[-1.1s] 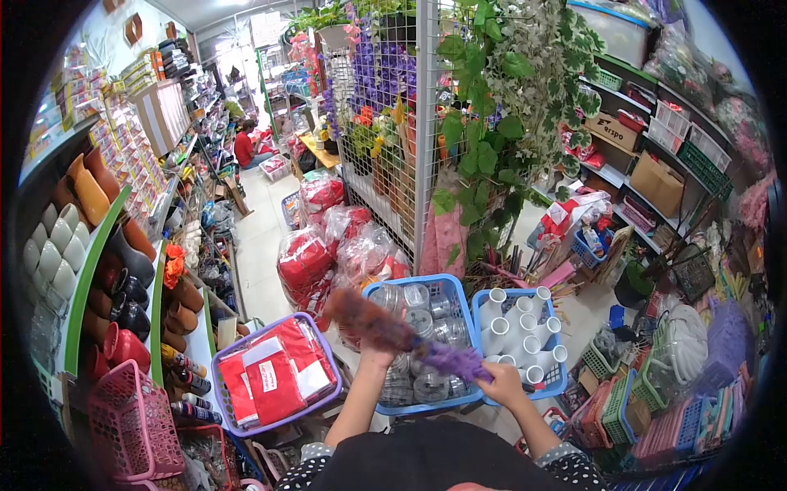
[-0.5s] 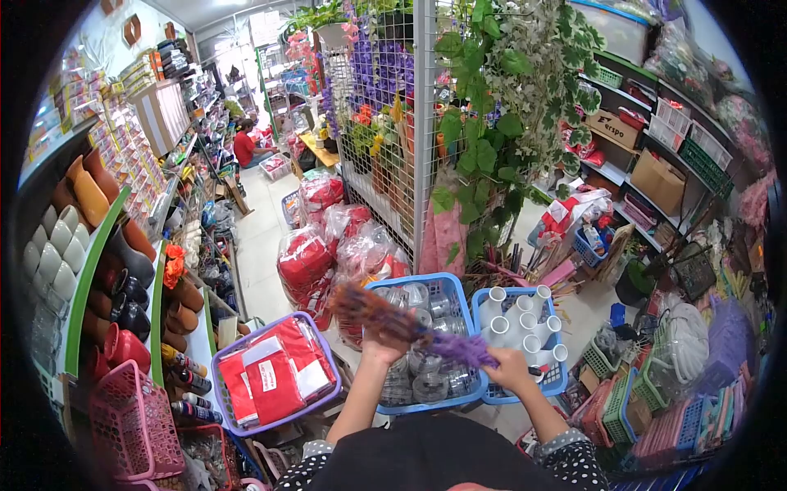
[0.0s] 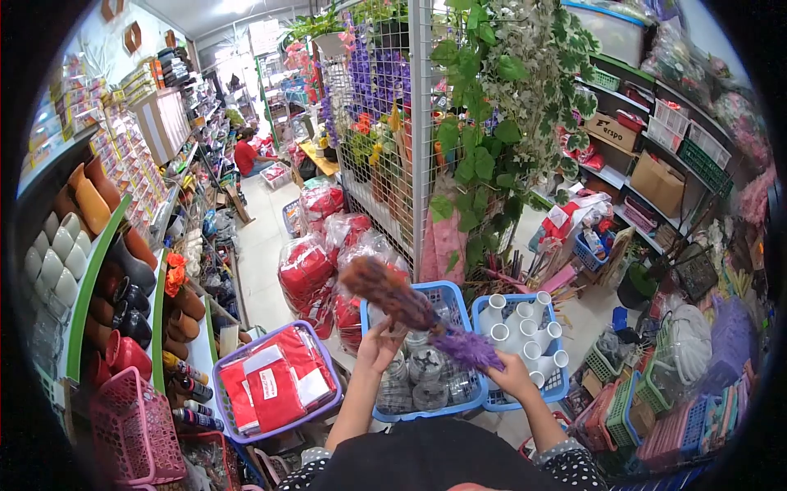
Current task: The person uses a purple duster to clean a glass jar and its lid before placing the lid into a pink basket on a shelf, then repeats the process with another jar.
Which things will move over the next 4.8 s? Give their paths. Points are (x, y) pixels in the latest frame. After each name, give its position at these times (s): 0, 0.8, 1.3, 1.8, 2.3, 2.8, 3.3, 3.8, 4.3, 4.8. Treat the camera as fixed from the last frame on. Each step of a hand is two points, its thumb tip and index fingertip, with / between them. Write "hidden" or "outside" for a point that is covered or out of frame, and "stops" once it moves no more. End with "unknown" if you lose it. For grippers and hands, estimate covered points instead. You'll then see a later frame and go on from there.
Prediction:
purple and brown feather duster: (424, 319) (414, 353) (424, 283) (394, 327) (406, 320) (406, 336) (393, 346) (393, 346) hidden hidden
round clear lidded jar: (391, 327) (373, 340) (416, 338) (409, 355) (414, 366) (397, 383) (346, 429) outside hidden hidden
left hand: (385, 319)/(393, 308) (389, 331)/(383, 318) (418, 344)/(415, 328) (394, 336)/(428, 326) (391, 357)/(417, 344) (373, 381)/(398, 361) (316, 434)/(329, 409) outside unknown
right hand: (483, 364)/(484, 352) (478, 382)/(482, 368) (453, 346)/(448, 350) (454, 365)/(452, 354) (450, 359)/(452, 348) (442, 369)/(445, 347) (371, 448)/(331, 406) outside unknown

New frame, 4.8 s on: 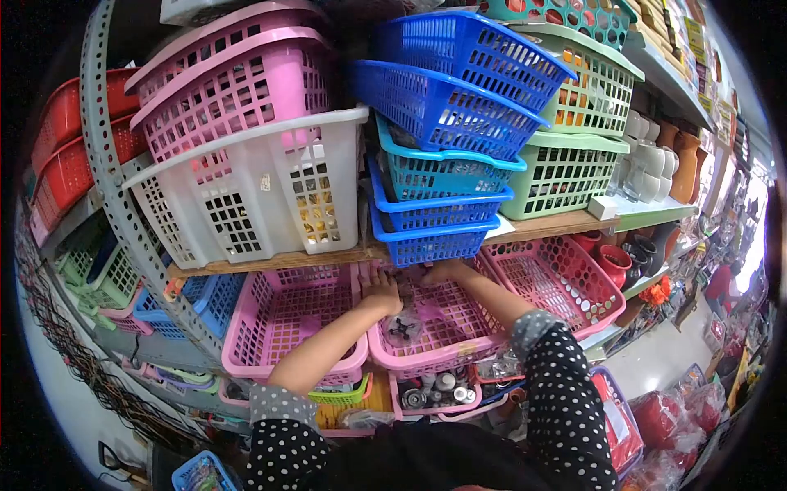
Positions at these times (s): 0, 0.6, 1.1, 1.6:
left hand: (397, 298)/(388, 275) (401, 311)/(395, 290) (405, 309)/(395, 289) (459, 329)/(465, 298)
right hand: (422, 284)/(419, 267) (447, 310)/(441, 294) (424, 286)/(420, 276) (487, 332)/(480, 311)

